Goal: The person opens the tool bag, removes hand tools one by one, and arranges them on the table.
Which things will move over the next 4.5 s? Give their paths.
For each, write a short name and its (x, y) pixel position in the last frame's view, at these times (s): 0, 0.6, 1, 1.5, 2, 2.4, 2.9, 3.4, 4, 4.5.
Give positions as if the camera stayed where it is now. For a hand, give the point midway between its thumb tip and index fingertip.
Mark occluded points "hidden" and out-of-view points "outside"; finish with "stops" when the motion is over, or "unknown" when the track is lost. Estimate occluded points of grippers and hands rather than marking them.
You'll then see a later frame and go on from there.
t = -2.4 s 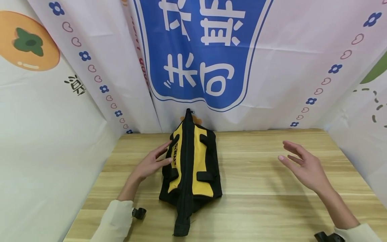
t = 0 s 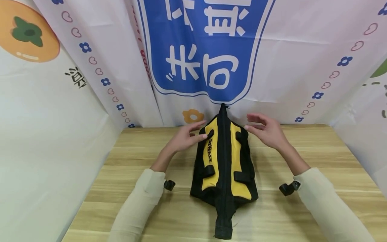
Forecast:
left hand: (202, 129) (208, 113) (212, 107) stops
right hand: (241, 121) (232, 114) (229, 111) (225, 108) (223, 107) stops

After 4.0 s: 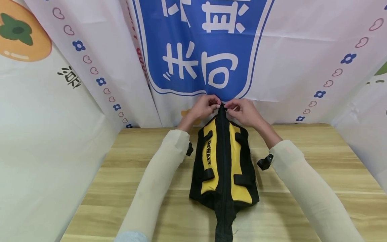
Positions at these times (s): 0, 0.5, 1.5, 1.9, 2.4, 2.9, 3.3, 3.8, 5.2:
left hand: (214, 106) (214, 106) (212, 106) (212, 106) (212, 105) (212, 106) (212, 105) (212, 106) (212, 125)
right hand: (221, 110) (221, 109) (222, 127) (224, 141) (226, 158) (227, 178) (228, 191) (228, 203) (228, 149)

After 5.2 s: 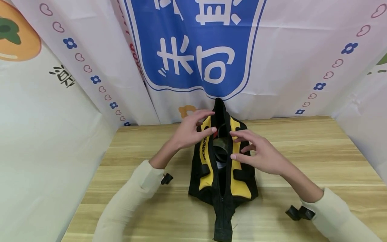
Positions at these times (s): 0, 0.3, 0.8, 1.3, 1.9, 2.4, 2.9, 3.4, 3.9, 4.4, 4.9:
left hand: (210, 121) (211, 132) (211, 138) (194, 142) (180, 143) (173, 141) (179, 138) (185, 135) (187, 135) (185, 136) (186, 138)
right hand: (226, 145) (222, 140) (223, 143) (242, 146) (255, 143) (261, 142) (254, 139) (248, 137) (246, 136) (238, 127) (218, 128)

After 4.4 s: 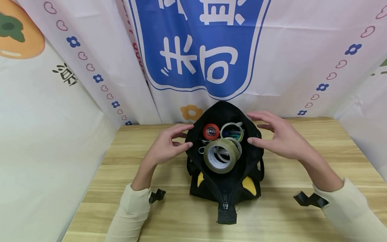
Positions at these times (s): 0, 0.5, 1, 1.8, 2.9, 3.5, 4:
wide clear packing tape roll: (221, 156) (221, 156) (221, 156) (220, 155) (230, 129) (262, 118) (283, 118)
right hand: (241, 128) (221, 128) (213, 135) (214, 145) (233, 114) (267, 105) (288, 107)

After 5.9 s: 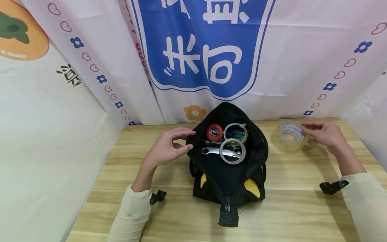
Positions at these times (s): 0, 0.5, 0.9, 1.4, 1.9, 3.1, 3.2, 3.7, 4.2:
right hand: (293, 129) (297, 120) (288, 109) (264, 108) (240, 113) (215, 132) (215, 133) (219, 138) (219, 141)

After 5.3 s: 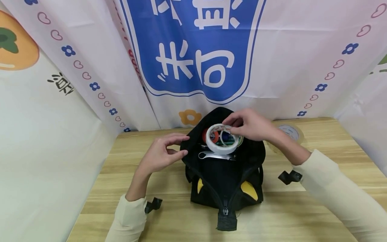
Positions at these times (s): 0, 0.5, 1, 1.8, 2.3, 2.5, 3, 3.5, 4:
narrow white tape roll: (222, 139) (242, 124) (264, 120) (299, 119) (308, 120) (311, 120) (315, 121) (311, 125) (306, 130)
right hand: (221, 128) (242, 114) (265, 112) (302, 112) (312, 114) (316, 113) (322, 116) (317, 121) (312, 126)

